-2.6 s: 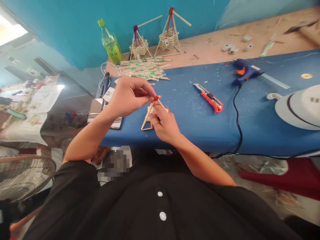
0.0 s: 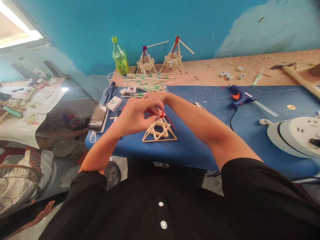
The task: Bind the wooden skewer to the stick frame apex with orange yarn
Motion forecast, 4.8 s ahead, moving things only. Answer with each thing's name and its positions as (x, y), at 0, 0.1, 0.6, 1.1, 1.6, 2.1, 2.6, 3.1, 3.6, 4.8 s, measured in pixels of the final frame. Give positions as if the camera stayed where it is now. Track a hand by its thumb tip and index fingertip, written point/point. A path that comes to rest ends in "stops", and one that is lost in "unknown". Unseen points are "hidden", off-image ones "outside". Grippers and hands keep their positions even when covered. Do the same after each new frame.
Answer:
wooden stick pyramid frame: (160, 130) (160, 130) (161, 132) (157, 133) (155, 135) (155, 134) (160, 134) (156, 135) (155, 134) (162, 132)
orange yarn strand: (170, 121) (170, 122) (165, 110) (167, 119) (165, 119) (160, 116) (166, 120) (163, 113) stops

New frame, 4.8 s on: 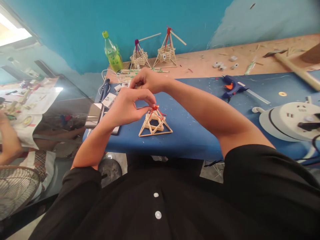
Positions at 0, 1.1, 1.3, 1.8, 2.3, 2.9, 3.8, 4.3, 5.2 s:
orange yarn strand: (155, 107) (153, 109) (148, 116) (139, 119) (166, 119) (169, 106) (163, 103) (164, 98) (144, 86)
left hand: (152, 107)/(155, 107) (154, 108)/(155, 104) (152, 108)/(155, 104) (150, 109)/(153, 105) (152, 107)/(157, 108) (150, 107)/(155, 113) (144, 109)/(151, 111) stops

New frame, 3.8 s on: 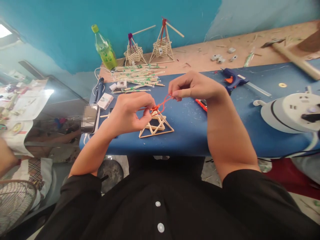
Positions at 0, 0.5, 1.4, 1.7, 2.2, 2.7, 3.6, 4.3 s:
orange yarn strand: (164, 102) (164, 97) (142, 85) (156, 109) stops
left hand: (144, 111)/(152, 112) (145, 111)/(152, 114) (145, 111)/(151, 115) (147, 110)/(152, 114) (148, 110)/(153, 114) (152, 111)/(156, 110) (154, 107)/(151, 107) (157, 105)/(153, 108)
right hand: (168, 98)/(177, 99) (170, 79)/(175, 83) unknown

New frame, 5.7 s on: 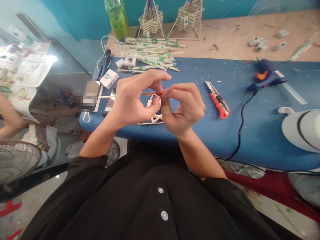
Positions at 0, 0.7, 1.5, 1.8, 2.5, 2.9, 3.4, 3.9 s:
wooden stick pyramid frame: (156, 115) (154, 114) (151, 113) (152, 112) (151, 113) (149, 114) (153, 113) (155, 113)
left hand: (155, 97)/(171, 84) (153, 96)/(177, 72) (152, 91)/(176, 64) (150, 92)/(179, 68) (153, 93)/(168, 68) (155, 92)/(167, 68) (153, 92)/(171, 79) (151, 90)/(172, 73)
right hand: (166, 96)/(164, 98) (165, 94)/(164, 96) (163, 105)/(158, 102) (165, 96)/(162, 94) (163, 98)/(158, 91) (163, 96)/(158, 100) (161, 94)/(159, 101) (162, 93)/(160, 99)

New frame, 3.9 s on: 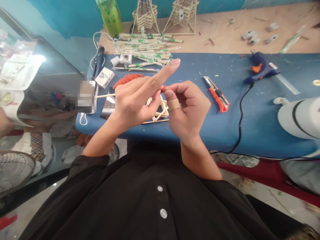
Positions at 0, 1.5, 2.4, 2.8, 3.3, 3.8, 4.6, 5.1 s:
orange yarn strand: (164, 89) (170, 85) (171, 90) (171, 85) (171, 87) (170, 89) (171, 86) (166, 87)
left hand: (155, 87)/(179, 66) (157, 80)/(186, 39) (159, 82)/(181, 32) (158, 86)/(194, 7) (161, 87)/(193, 15) (160, 89)/(170, 15) (160, 89)/(181, 34) (161, 91)/(176, 74)
right hand: (167, 89)/(164, 96) (170, 92)/(169, 99) (173, 97)/(173, 99) (169, 90)/(165, 85) (172, 88)/(169, 92) (167, 94)/(170, 87) (169, 90)/(169, 91) (170, 91)/(162, 92)

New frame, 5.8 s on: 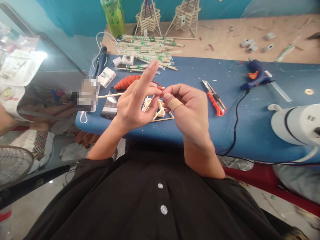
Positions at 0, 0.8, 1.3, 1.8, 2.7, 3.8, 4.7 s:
wooden stick pyramid frame: (159, 109) (156, 108) (156, 108) (156, 108) (150, 115) (155, 109) (151, 106)
long wooden skewer: (118, 95) (103, 94) (103, 94) (142, 90) (157, 86) (180, 74) (179, 64)
orange yarn strand: (161, 89) (160, 88) (159, 89) (157, 90) (161, 98) (165, 104) (153, 122)
left hand: (158, 97)/(163, 89) (145, 85)/(144, 46) (139, 82)/(144, 58) (135, 93)/(143, 90) (151, 79)/(155, 80) (146, 111)/(149, 111) (148, 116)/(143, 90)
right hand: (160, 93)/(161, 98) (168, 93)/(167, 97) (179, 91)/(175, 89) (170, 91)/(165, 89) (162, 101)/(156, 100) (171, 123)/(171, 125) (155, 161)/(155, 166)

